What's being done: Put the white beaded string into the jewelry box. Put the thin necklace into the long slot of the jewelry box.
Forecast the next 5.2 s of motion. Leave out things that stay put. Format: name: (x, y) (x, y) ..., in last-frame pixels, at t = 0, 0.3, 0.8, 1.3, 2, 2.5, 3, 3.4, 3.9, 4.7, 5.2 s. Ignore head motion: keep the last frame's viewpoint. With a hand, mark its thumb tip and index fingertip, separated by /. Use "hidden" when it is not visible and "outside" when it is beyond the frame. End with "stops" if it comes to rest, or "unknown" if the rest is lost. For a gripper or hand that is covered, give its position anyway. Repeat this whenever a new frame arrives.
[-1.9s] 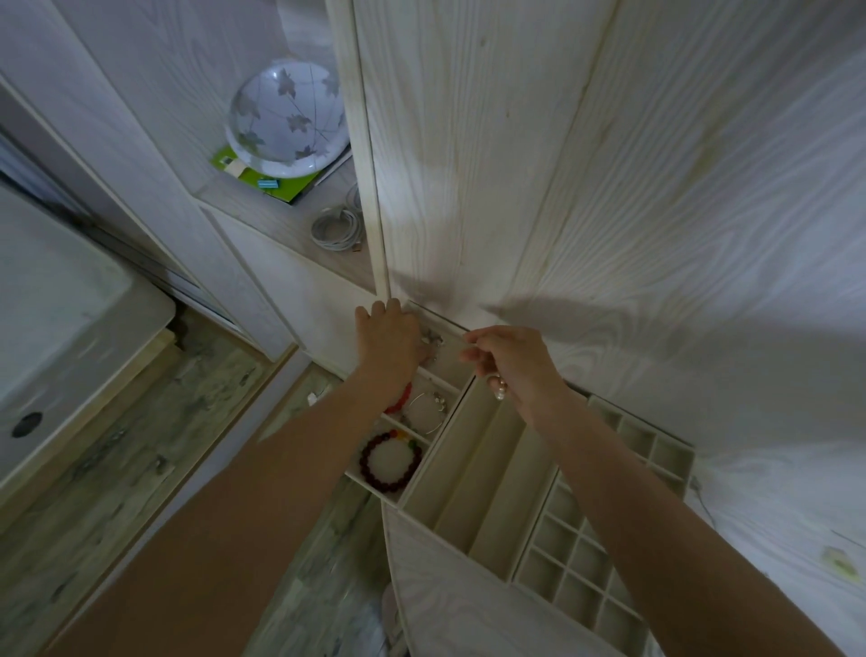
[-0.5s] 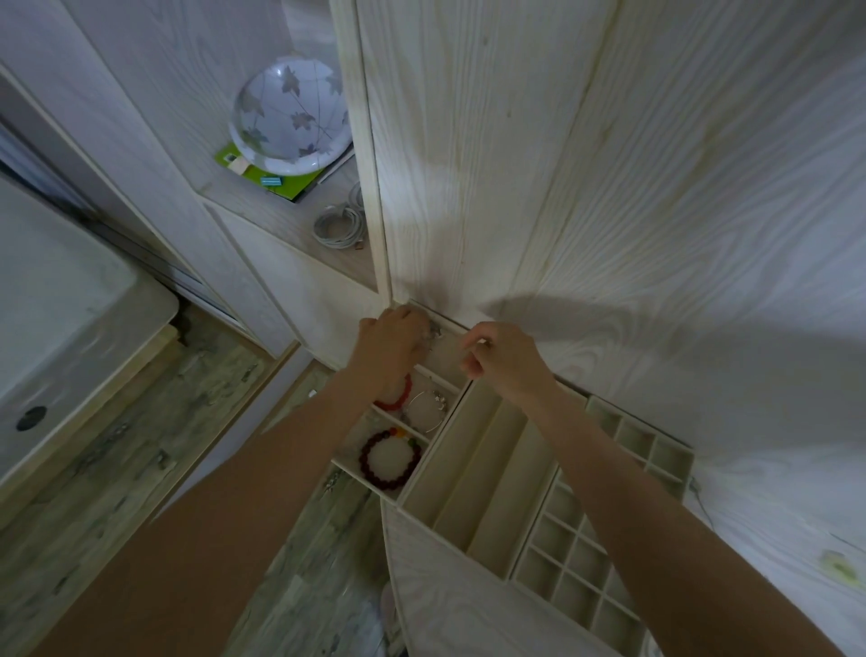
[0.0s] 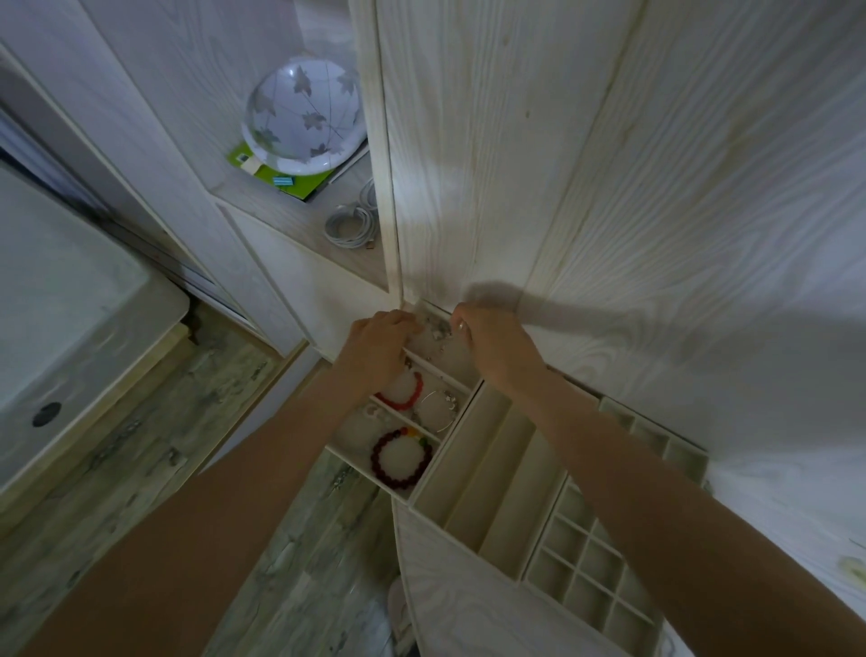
white beaded bracelet: (461, 325) (454, 357) (455, 360) (458, 354) (457, 354) (465, 354) stops
thin necklace with pendant: hidden hidden hidden hidden hidden (722, 535) (722, 535) (740, 562) (785, 573) (834, 573) (845, 600)
left hand: (396, 346)/(421, 315) (398, 348)/(424, 317) (400, 357)/(433, 341) (397, 360)/(433, 344) (393, 364)/(428, 340) (535, 392)/(535, 381) (711, 525)/(720, 493) (693, 532)/(699, 541) (836, 567)/(836, 572) outside outside
right hand: (471, 325)/(455, 322) (485, 353)/(463, 346) (476, 359)/(467, 346) (472, 356)/(463, 351) (467, 359)/(461, 353) (603, 432)/(595, 410) (783, 590)/(780, 554) (798, 609)/(795, 601) (826, 630)/(817, 577) outside outside

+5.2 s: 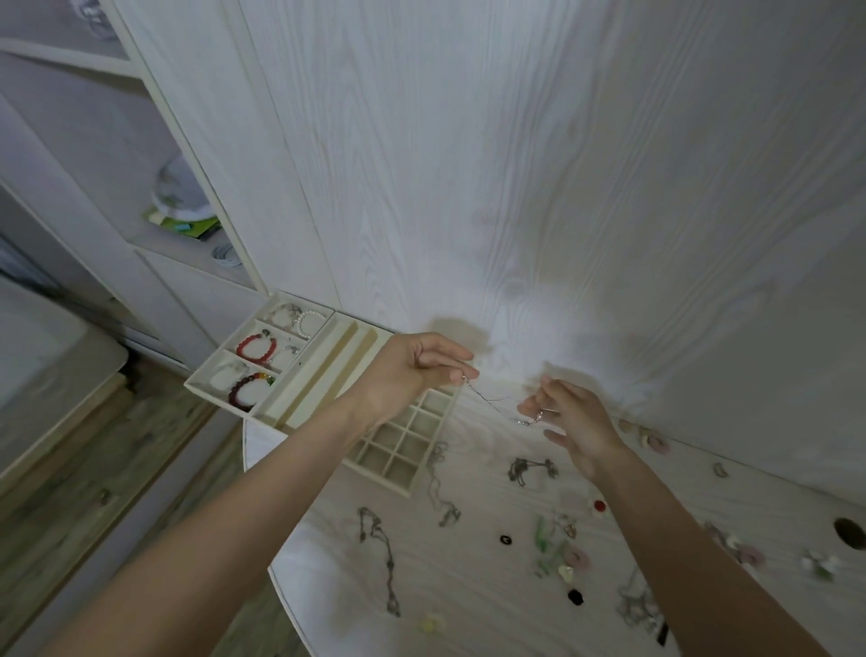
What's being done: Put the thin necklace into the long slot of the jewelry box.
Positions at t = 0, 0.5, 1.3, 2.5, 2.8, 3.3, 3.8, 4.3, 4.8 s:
thin necklace with pendant: (495, 400) (493, 406) (474, 391) (418, 365) (342, 361) (275, 354) (258, 343) (262, 366) (267, 357)
left hand: (461, 377)/(471, 360) (486, 371)/(493, 360) (493, 354)/(498, 345) (385, 378)/(377, 389) (312, 385)/(316, 378) (279, 366)/(275, 368) (286, 362)/(286, 359) (270, 396)/(274, 394) (271, 364)/(293, 356)
right hand: (541, 378)/(540, 400) (511, 384)/(497, 386) (491, 358)/(493, 362) (475, 326)/(476, 328) (408, 312)/(406, 313) (330, 305)/(325, 304) (304, 287)/(297, 283) (312, 315)/(303, 318) (323, 305)/(317, 305)

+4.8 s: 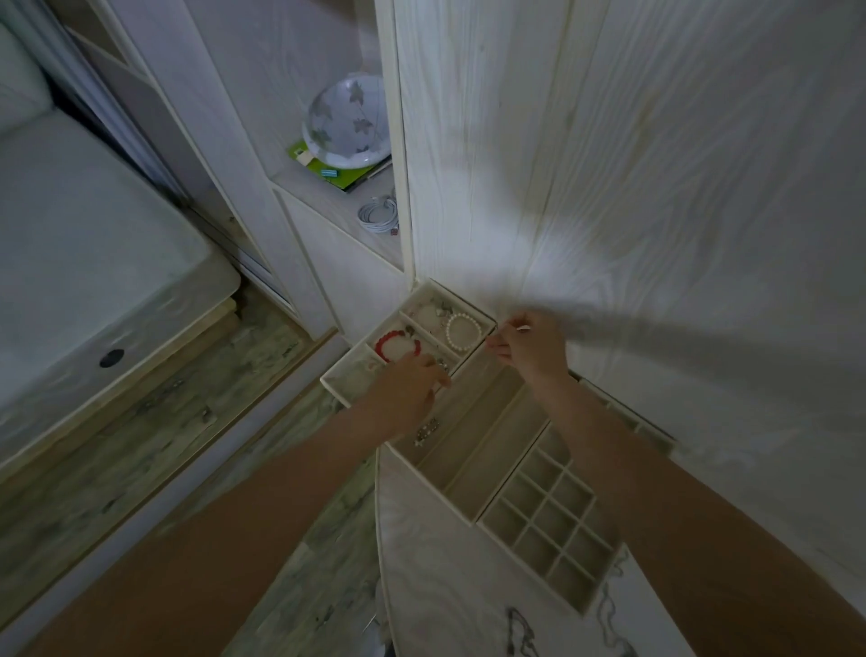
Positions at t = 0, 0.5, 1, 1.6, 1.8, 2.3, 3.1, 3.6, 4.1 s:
thin necklace with pendant: (447, 405) (443, 407) (444, 414) (463, 390) stops
left hand: (426, 387)/(448, 378) (439, 410)/(466, 370) (421, 431)/(466, 363) (417, 434)/(465, 379) (413, 439)/(462, 377) (412, 435)/(459, 370) (396, 432)/(424, 411) (382, 454)/(423, 407) (451, 419)/(474, 395)
right hand: (502, 329)/(498, 330) (501, 337)/(495, 340) (517, 371)/(499, 354) (491, 363)/(489, 364) (504, 373)/(505, 370) (522, 364)/(514, 359) (482, 374)/(482, 359) (474, 369)/(480, 363) (508, 411)/(505, 395)

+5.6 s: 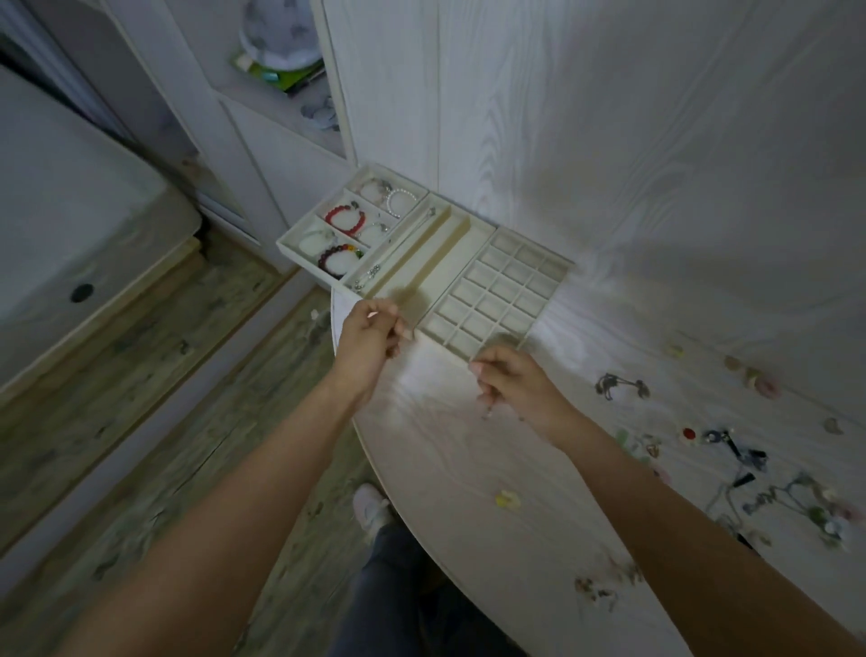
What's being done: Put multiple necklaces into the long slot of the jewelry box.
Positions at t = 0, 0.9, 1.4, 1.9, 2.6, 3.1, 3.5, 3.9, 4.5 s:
dark silver chain necklace: (444, 352) (368, 241) (361, 228) (358, 234) (370, 247) (382, 253) (391, 256) (398, 260) (398, 274)
left hand: (392, 310)/(396, 312) (325, 177)/(342, 177) (294, 147)/(311, 147) (321, 154)/(335, 145) (369, 167)/(384, 164) (372, 164)/(381, 164) (413, 159)/(420, 166) (423, 176)/(419, 182) (409, 217)/(414, 226)
right hand: (472, 368)/(473, 374) (383, 249)/(379, 239) (375, 269)/(377, 265) (365, 274)/(359, 278) (365, 230)/(367, 212) (392, 213)/(394, 220) (417, 205)/(415, 198) (435, 192)/(433, 190) (433, 199)/(426, 200)

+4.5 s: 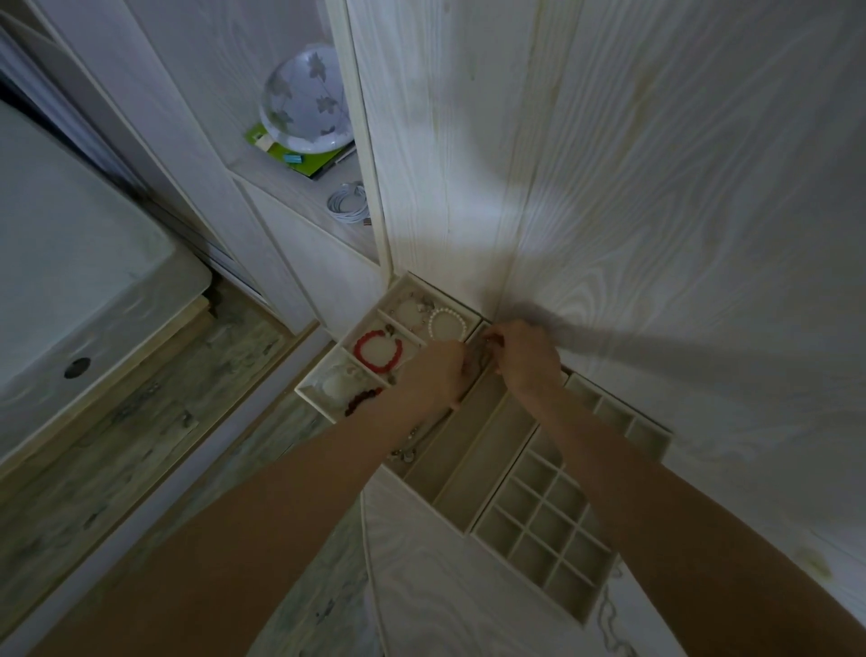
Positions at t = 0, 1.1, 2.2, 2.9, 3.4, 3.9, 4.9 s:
light silver chain necklace: (613, 626) (613, 626) (613, 626) (613, 626) (613, 626) (613, 626) (733, 636)
left hand: (462, 366)/(465, 370) (411, 433)/(437, 359) (403, 446)/(456, 383) (412, 429)/(453, 383) (530, 440)/(543, 425) (609, 620)/(604, 587) (704, 609)/(708, 621)
right hand: (490, 337)/(480, 332) (466, 391)/(467, 379) (478, 366)/(483, 367) (471, 368)/(477, 363) (601, 453)/(591, 426) (638, 588)/(611, 551) (751, 640)/outside

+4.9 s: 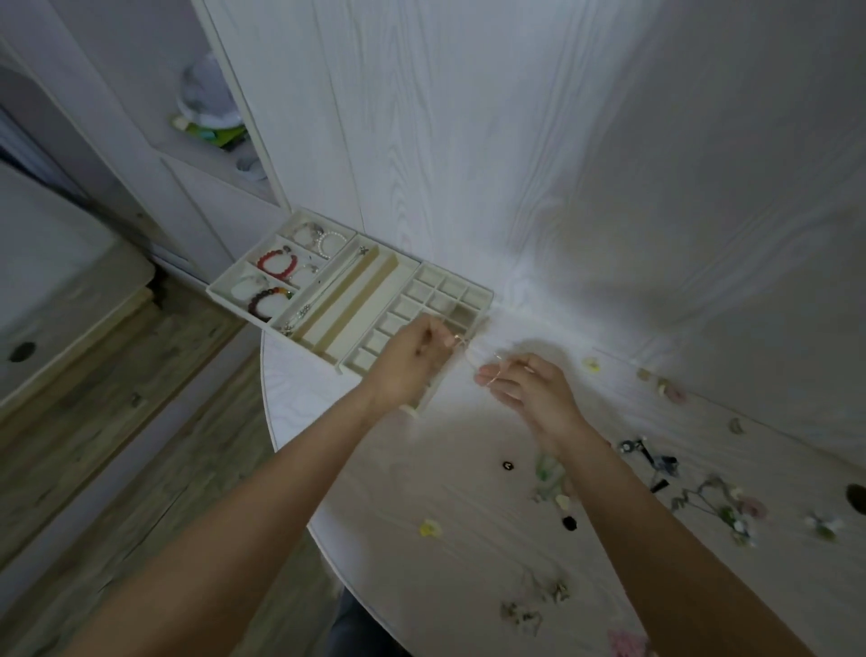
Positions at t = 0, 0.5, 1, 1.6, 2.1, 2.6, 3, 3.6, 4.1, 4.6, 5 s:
light silver chain necklace: (482, 362) (440, 302) (393, 313) (289, 293) (275, 280) (285, 280) (268, 280) (262, 282) (275, 279) (318, 278) (334, 278)
left hand: (451, 335)/(454, 342) (394, 269)/(402, 266) (329, 269)/(338, 259) (260, 247)/(259, 238) (244, 236)/(243, 215) (259, 243)/(253, 222) (268, 252)/(271, 234) (234, 240)/(244, 241) (259, 242)/(265, 241) (313, 232)/(322, 233) (345, 238)/(351, 239)
right hand: (498, 367)/(499, 368) (466, 304)/(470, 308) (448, 321)/(444, 325) (333, 309)/(334, 313) (316, 302)/(313, 301) (314, 319)/(311, 317) (270, 289)/(271, 295) (282, 303)/(273, 303) (290, 298)/(289, 302) (327, 288)/(326, 290) (345, 267)/(344, 253)

